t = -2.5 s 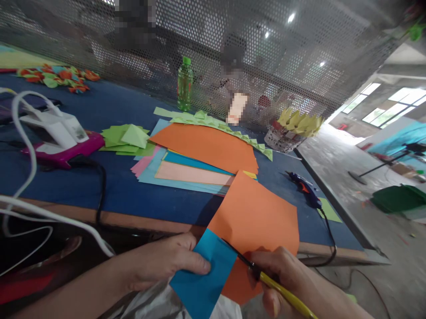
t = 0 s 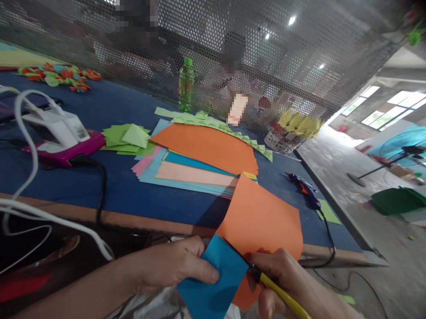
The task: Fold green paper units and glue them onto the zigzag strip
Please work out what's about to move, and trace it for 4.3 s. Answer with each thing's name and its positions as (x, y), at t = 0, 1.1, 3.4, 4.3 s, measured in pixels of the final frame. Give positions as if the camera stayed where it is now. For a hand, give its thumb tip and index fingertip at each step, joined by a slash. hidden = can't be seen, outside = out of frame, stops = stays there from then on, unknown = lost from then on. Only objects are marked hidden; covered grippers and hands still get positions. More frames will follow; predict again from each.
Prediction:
yellow and red handled scissors: (263, 278) (263, 279) (304, 224) (283, 221)
blue paper square: (214, 279) (215, 282) hidden (233, 232)
large orange paper sheet: (261, 228) (263, 227) (246, 196) (246, 196)
right hand: outside/(261, 298) outside/(260, 295) (298, 218)/(277, 232) (259, 233)/(265, 215)

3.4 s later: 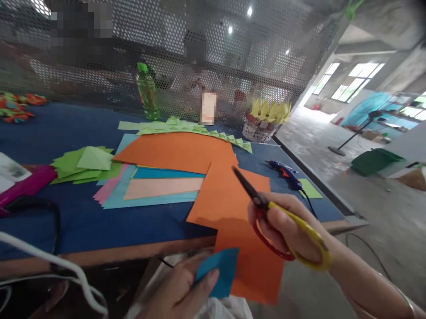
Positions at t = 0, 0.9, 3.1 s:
yellow and red handled scissors: (273, 215) (258, 216) (129, 168)
blue paper square: hidden (209, 241) (99, 204)
small orange paper square: hidden (179, 221) (123, 274)
right hand: (264, 212)/(253, 228) (234, 235)/(242, 213) (110, 186)/(116, 176)

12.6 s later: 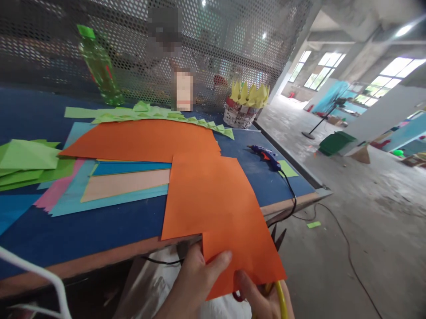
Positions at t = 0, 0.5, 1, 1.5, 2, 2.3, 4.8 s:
yellow and red handled scissors: hidden (284, 302) (273, 317) (275, 313) (274, 311) (274, 309) hidden
small orange paper square: (227, 261) (228, 260) (233, 260) (237, 261) stops
left hand: (236, 249)/(232, 238) (241, 244)/(237, 232) (246, 244)/(243, 236) (251, 245)/(245, 236) (251, 243)/(246, 237) (252, 243)/(247, 235) (247, 244)/(246, 243)

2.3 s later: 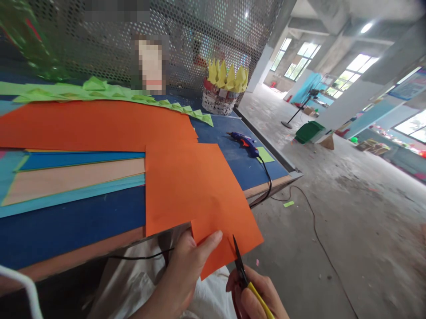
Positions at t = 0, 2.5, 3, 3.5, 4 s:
yellow and red handled scissors: (247, 283) hidden (239, 270) (239, 266) (237, 260)
left hand: (226, 228)/(223, 221) (222, 229)/(223, 229) (223, 229)/(222, 227) (222, 229)/(220, 232) (221, 230)/(219, 229)

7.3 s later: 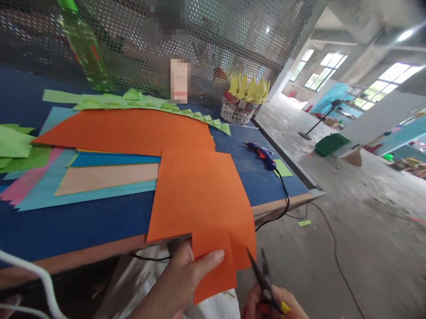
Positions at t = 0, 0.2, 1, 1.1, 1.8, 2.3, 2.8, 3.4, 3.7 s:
yellow and red handled scissors: hidden hidden (253, 246) (256, 243) (276, 237) (288, 240) (271, 239) (261, 228) (258, 225)
large orange paper sheet: (203, 206) (204, 204) (208, 206) (208, 204) (200, 208) (193, 202) (192, 198) (194, 195) (191, 193)
small orange paper square: (214, 263) (213, 257) (218, 266) (217, 263) (229, 257) (243, 251) (224, 252) (220, 245) (219, 243)
left hand: (227, 248)/(227, 234) (230, 249)/(226, 228) (234, 253)/(231, 238) (228, 249)/(229, 241) (206, 237)/(212, 242) (175, 266)/(182, 248) (212, 277)/(210, 241) (205, 253)/(209, 229) (204, 252)/(206, 231)

